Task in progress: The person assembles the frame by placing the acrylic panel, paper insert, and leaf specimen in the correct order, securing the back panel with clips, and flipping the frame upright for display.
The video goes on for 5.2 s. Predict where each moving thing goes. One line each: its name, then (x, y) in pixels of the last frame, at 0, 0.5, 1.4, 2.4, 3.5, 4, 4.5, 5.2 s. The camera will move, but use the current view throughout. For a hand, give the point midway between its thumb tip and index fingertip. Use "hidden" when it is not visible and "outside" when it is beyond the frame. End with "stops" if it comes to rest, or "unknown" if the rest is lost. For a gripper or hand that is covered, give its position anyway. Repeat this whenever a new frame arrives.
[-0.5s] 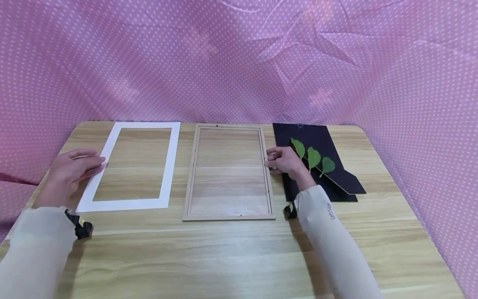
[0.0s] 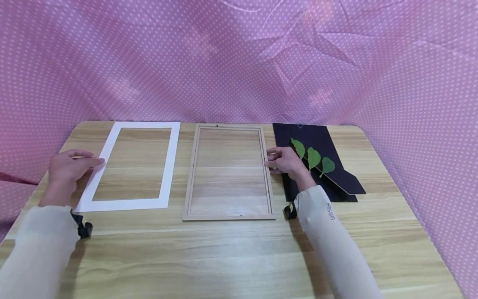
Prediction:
white paper mat insert: (134, 164) (135, 163) (142, 163) (140, 157) (160, 159) (170, 161) (181, 164) (193, 162)
left hand: (97, 159) (98, 162) (103, 162) (103, 155) (124, 155) (134, 155) (145, 155) (156, 155)

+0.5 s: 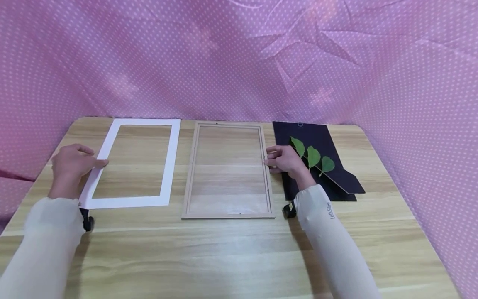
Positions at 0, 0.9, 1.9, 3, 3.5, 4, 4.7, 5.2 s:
white paper mat insert: (134, 160) (141, 161) (139, 155) (160, 157) (169, 159) (180, 162) (192, 160) (204, 162)
left hand: (96, 160) (101, 160) (101, 152) (123, 152) (133, 153) (144, 153) (156, 153) (167, 153)

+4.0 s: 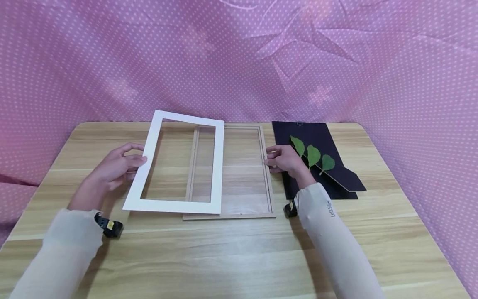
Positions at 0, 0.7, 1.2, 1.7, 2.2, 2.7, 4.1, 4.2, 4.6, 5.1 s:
white paper mat insert: (180, 163) (192, 161) (203, 163) (213, 163) (218, 161) (221, 162) (228, 163) stops
left hand: (144, 155) (156, 155) (167, 155) (176, 155) (181, 154) (185, 156) (194, 157) stops

